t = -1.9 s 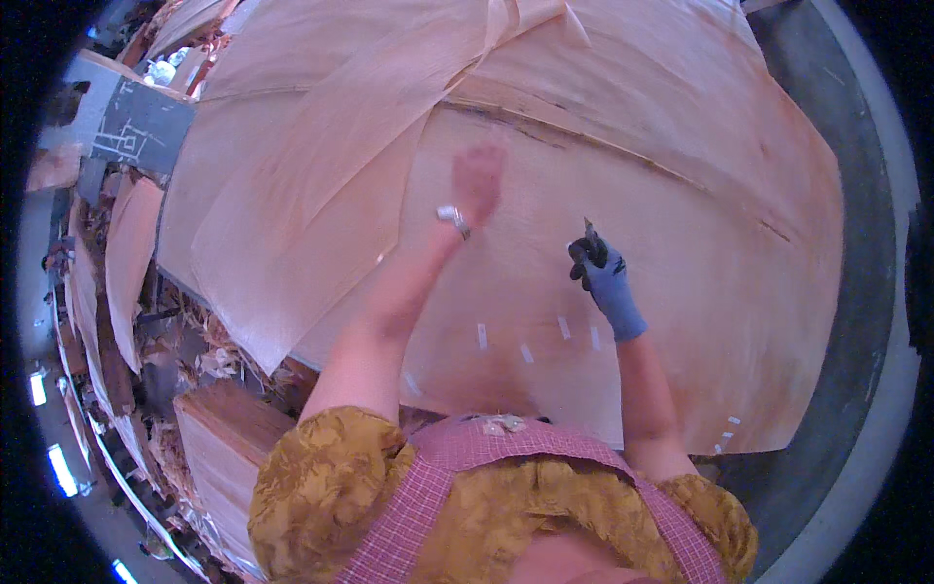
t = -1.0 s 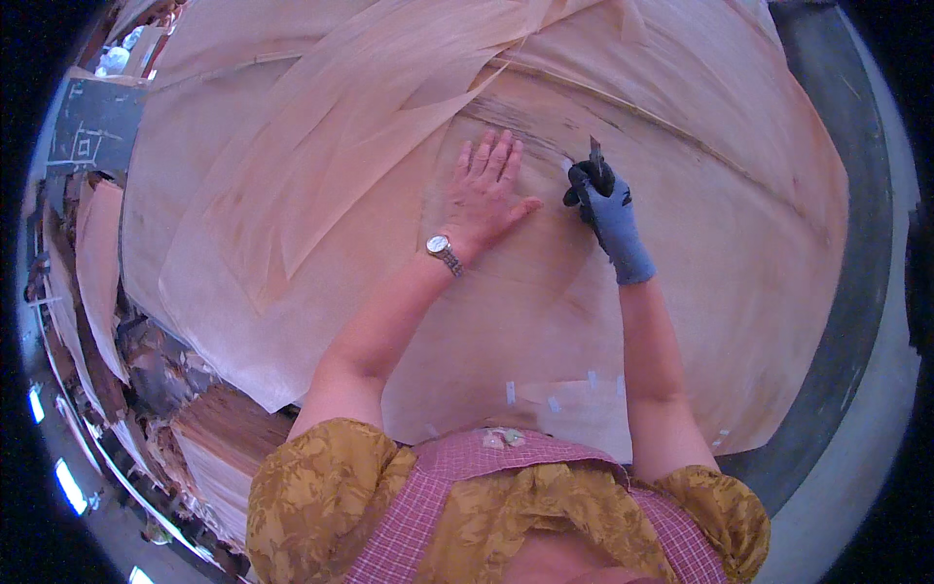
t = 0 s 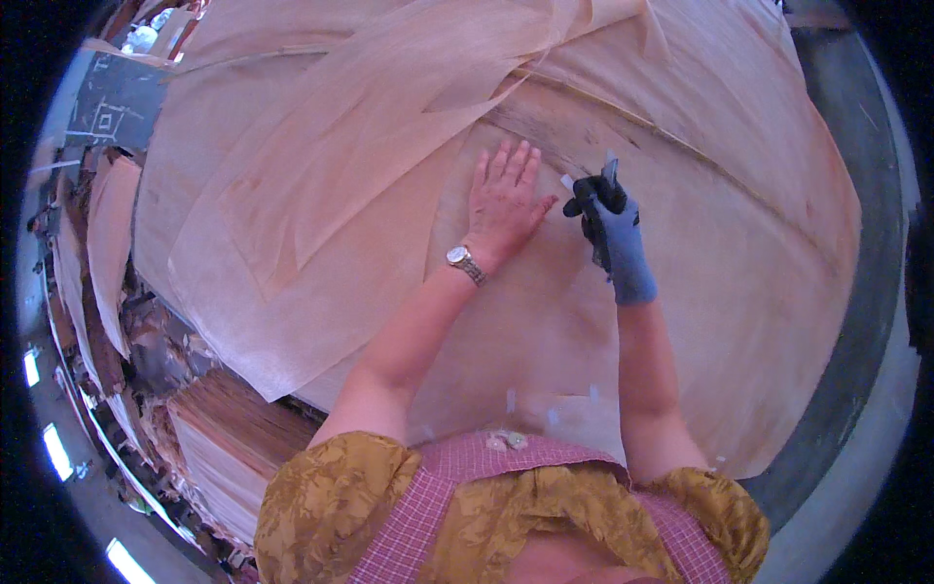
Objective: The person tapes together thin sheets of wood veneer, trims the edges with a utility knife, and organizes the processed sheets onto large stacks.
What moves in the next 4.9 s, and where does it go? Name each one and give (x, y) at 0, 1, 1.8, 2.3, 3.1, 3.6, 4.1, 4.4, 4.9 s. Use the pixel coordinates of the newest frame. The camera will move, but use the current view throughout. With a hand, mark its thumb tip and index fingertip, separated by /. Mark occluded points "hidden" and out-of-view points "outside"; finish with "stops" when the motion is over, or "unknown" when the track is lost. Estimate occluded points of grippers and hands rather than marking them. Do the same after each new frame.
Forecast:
utility knife: (607, 190) (553, 91) (649, 90) (661, 156) (632, 158) (633, 157) (581, 59) (603, 94) (607, 92)
strip of white tape: (568, 182) (487, 171) (464, 158) (497, 140) (504, 159) (522, 156) (524, 163) (519, 124) (518, 95)
bunch of torn veneer offcuts: (372, 131) (397, 130) (390, 127) (409, 121) (410, 117) (410, 122) (414, 110) (418, 122) (428, 117)
left hand: (544, 191)/(531, 147) (511, 103)/(501, 103) (491, 93)/(477, 85) (526, 85)/(510, 50) (561, 130)/(548, 129) (544, 98)/(530, 94) (543, 99)/(540, 98) (553, 58)/(545, 57) (577, 59)/(559, 48)
right hand: (582, 184)/(577, 187) (546, 105)/(545, 88) (633, 77)/(628, 77) (663, 131)/(653, 110) (612, 153)/(607, 129) (613, 144)/(605, 133) (563, 63)/(578, 72) (586, 76)/(580, 84) (579, 80)/(574, 81)

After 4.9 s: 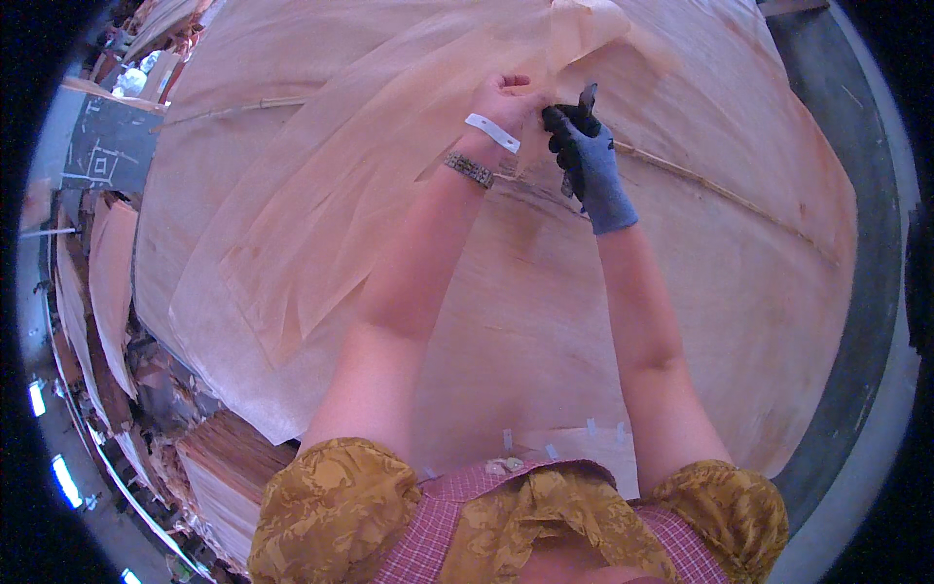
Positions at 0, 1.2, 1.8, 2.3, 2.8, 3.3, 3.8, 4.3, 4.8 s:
utility knife: (582, 120) (596, 213) (629, 200) (580, 181) (552, 167) (538, 247) (581, 208) (549, 179) (568, 335)
strip of white tape: (493, 133) (469, 213) (485, 262) (420, 204) (475, 272) (481, 256) (535, 195) (523, 179) (529, 173)
bunch of torn veneer offcuts: (401, 168) (397, 166) (395, 173) (366, 179) (358, 193) stops
left hand: (550, 89)/(531, 79) (534, 104)/(537, 114) (543, 168)/(529, 156) (414, 129)/(405, 131) (508, 199)/(512, 174) (508, 205)/(513, 186) (498, 204)/(516, 168) (508, 200)/(518, 175) (487, 280)/(473, 230)
right hand: (553, 112)/(549, 112) (572, 199)/(559, 198) (597, 200)/(594, 189) (565, 193)/(557, 198) (541, 183)/(545, 192) (512, 259)/(504, 250) (552, 216)/(546, 219) (531, 192)/(543, 200) (543, 345)/(550, 357)

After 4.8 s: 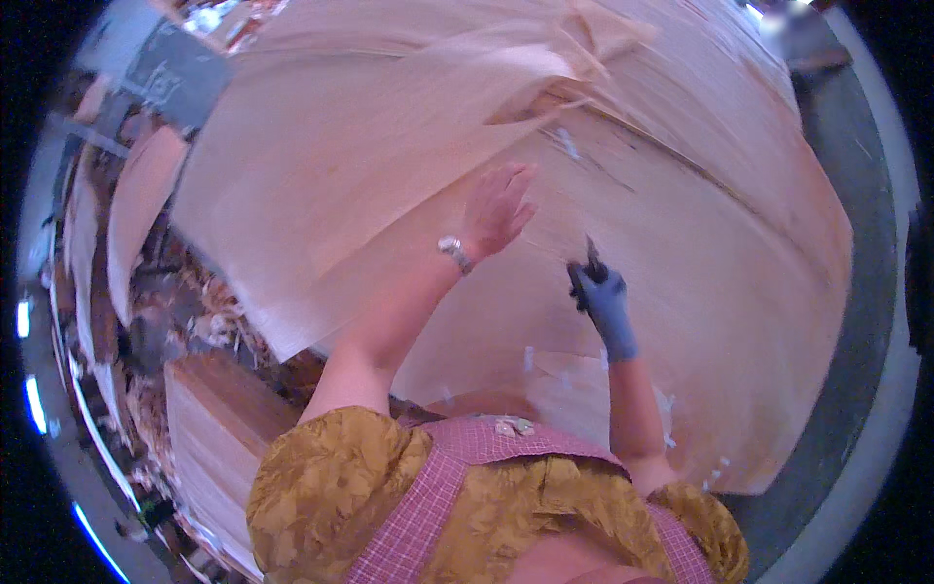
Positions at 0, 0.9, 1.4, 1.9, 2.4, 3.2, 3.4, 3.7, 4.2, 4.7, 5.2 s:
utility knife: (593, 260) (410, 255) (353, 250) (243, 262) (186, 164) (280, 77) (242, 102) (234, 105) (228, 126) (233, 125) (226, 130)
bunch of torn veneer offcuts: (394, 153) (406, 185) (367, 231) (309, 169) (233, 72) (227, 90) hidden hidden hidden hidden hidden
long bamboo stick: (620, 121) (620, 121) (620, 121) (620, 121) (505, 66) (314, 29) (307, 22) (326, 27) (346, 67) (318, 55) hidden
large taped veneer sheet: (584, 204) (584, 204) (584, 204) (584, 204) (584, 204) (584, 204) (584, 204) (357, 21) (373, 63) (297, 48) (282, 96)
left hand: (531, 207)/(525, 166) (357, 152)/(353, 142) (310, 244)/(352, 212) (238, 158)/(252, 151) (152, 132)/(156, 127) (206, 78)/(212, 74) (279, 19)/(286, 14) outside outside (294, 38)/(296, 37) (232, 171)/(234, 173)
right hand: (572, 265)/(576, 282) (395, 259)/(426, 245) (324, 235)/(358, 220) (230, 249)/(252, 240) (179, 163)/(190, 161) (278, 69)/(284, 72) (249, 89)/(255, 95) (239, 97)/(247, 100) (230, 118)/(234, 123) (235, 116)/(239, 119) (227, 123)/(228, 131)

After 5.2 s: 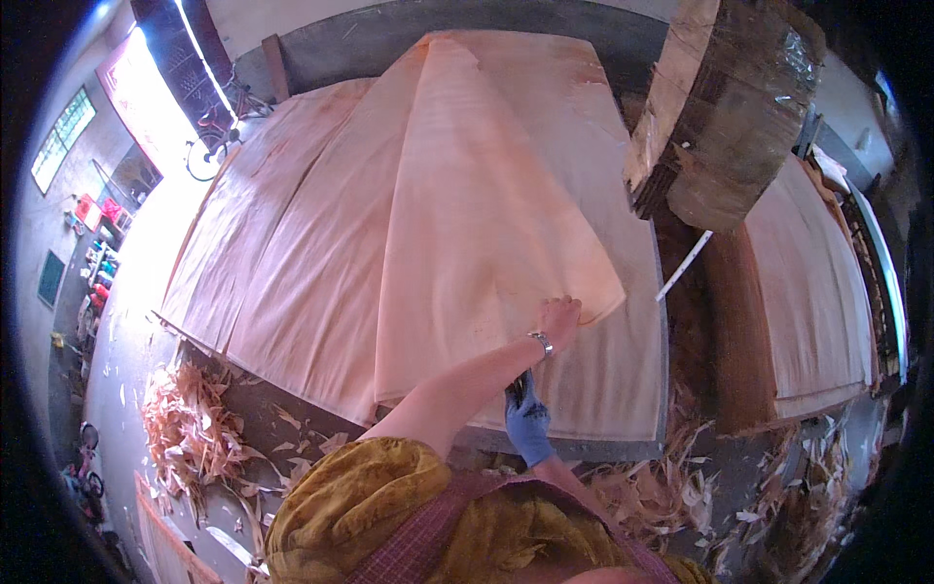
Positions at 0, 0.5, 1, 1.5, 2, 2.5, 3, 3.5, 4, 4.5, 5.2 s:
utility knife: (522, 383) (546, 363) (566, 345) (589, 363) (596, 367) (594, 364) (589, 369) (590, 370) (589, 369) (676, 362) (836, 370)
large taped veneer sheet: (504, 234) (491, 229) (509, 227) (509, 241) (516, 251) (508, 246) (502, 241) (505, 236) (510, 239) (595, 264) (785, 282)
left hand: (573, 317)/(573, 317) (590, 322)/(588, 319) (661, 365)/(661, 344) (573, 366)/(573, 356) (553, 383)/(553, 374) (541, 382)/(541, 374) (530, 383)/(528, 375) (529, 387)/(527, 381) (509, 397)/(506, 391) (578, 408)/(575, 402) (673, 423)/(686, 418)
right hand: (510, 392)/(525, 372) (525, 350)/(522, 351) (569, 354)/(562, 356) (575, 362)/(572, 363) (582, 368)/(591, 362) (579, 365)/(583, 363) (575, 367)/(582, 364) (576, 368)/(582, 366) (575, 366)/(584, 363) (667, 358)/(661, 363) (834, 366)/(833, 378)

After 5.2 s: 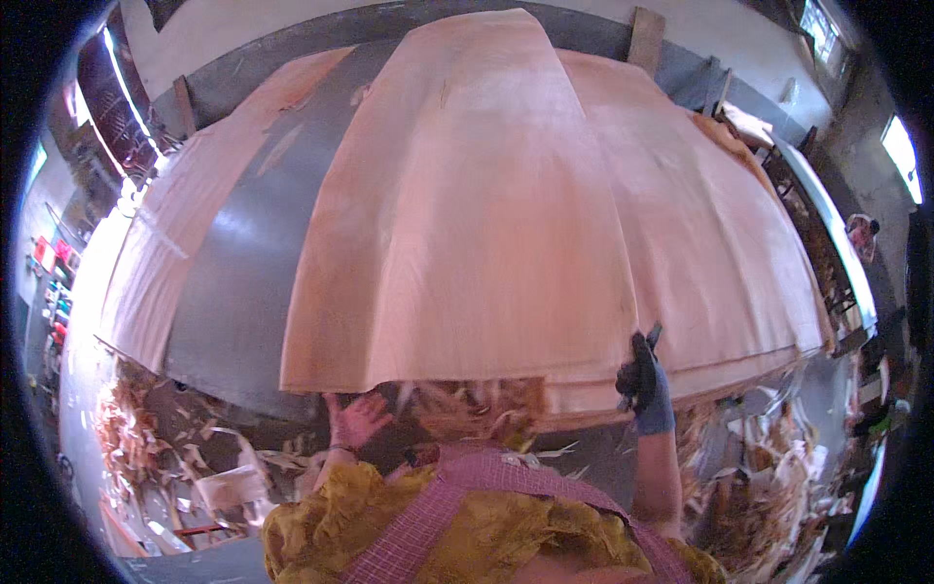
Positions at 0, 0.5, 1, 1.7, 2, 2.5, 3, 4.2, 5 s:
utility knife: (649, 345) (770, 314) (798, 307) (779, 337) (780, 331) (767, 343) (760, 348) (770, 374) (817, 402)
large taped veneer sheet: (474, 219) (640, 198) (710, 214) (686, 224) (683, 221) (670, 264) (661, 279) (680, 244) (699, 230)
left hand: (337, 394)/(369, 394) (458, 318)/(460, 319) (574, 310)/(575, 320) (595, 356)/(599, 360) (591, 346)/(590, 348) (585, 365)/(587, 369) (567, 378)/(563, 382) (656, 368)/(651, 346) (676, 366)/(661, 346)
right hand: (641, 338)/(643, 357) (763, 312)/(760, 319) (792, 305)/(793, 314) (776, 333)/(773, 333) (777, 328)/(779, 323) (764, 343)/(766, 333) (757, 347)/(759, 339) (764, 369)/(764, 373) (813, 404)/(812, 402)

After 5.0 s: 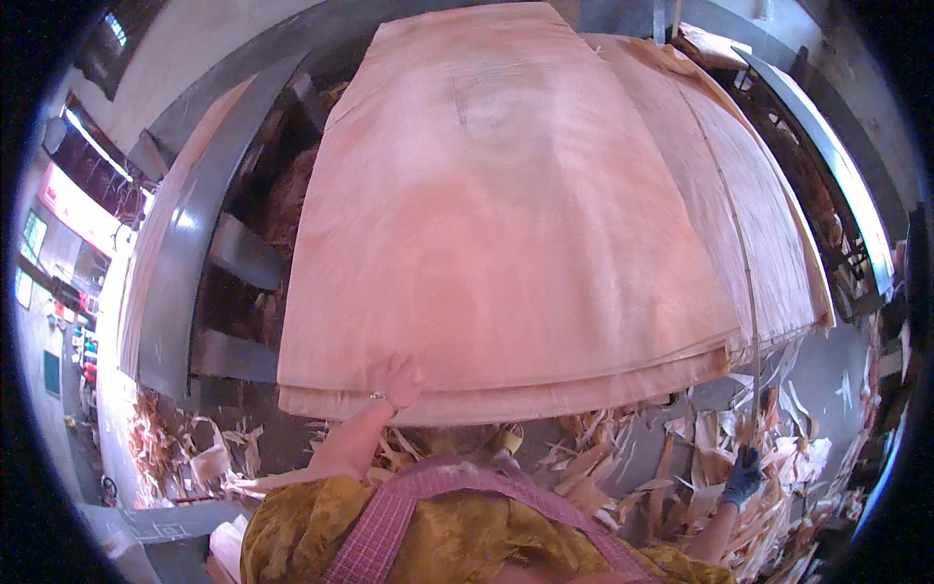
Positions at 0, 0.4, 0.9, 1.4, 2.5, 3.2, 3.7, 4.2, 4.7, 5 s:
utility knife: (753, 454) (642, 340) (443, 342) (233, 310) (137, 350) (146, 343) (143, 344) (125, 326) (124, 332) (129, 309)
long bamboo stick: (734, 219) (596, 181) (401, 201) (186, 234) (118, 319) (114, 297) (122, 297) (127, 296) (198, 281) (198, 281)
large taped veneer sheet: (489, 197) (416, 129) stops
long notched veneer sheet: (163, 197) (163, 197) (163, 197) (163, 197) (163, 197) (124, 299) (129, 298) (123, 295) (130, 282) (139, 268)
left hand: (427, 385)/(415, 357) (411, 381)/(401, 357) (294, 468)/(296, 463) (221, 448)/(223, 446) (129, 383)/(132, 389) (119, 350)/(122, 357) (126, 350)/(126, 354) (124, 358)/(131, 351) (122, 329)/(126, 329) (126, 291)/(130, 291)
right hand: (743, 456)/(744, 452) (627, 335)/(627, 351) (431, 331)/(434, 352) (228, 312)/(232, 318) (134, 356)/(140, 341) (144, 347)/(148, 343) (142, 346)/(145, 345) (124, 330)/(127, 324) (123, 334)/(126, 334) (129, 308)/(131, 308)

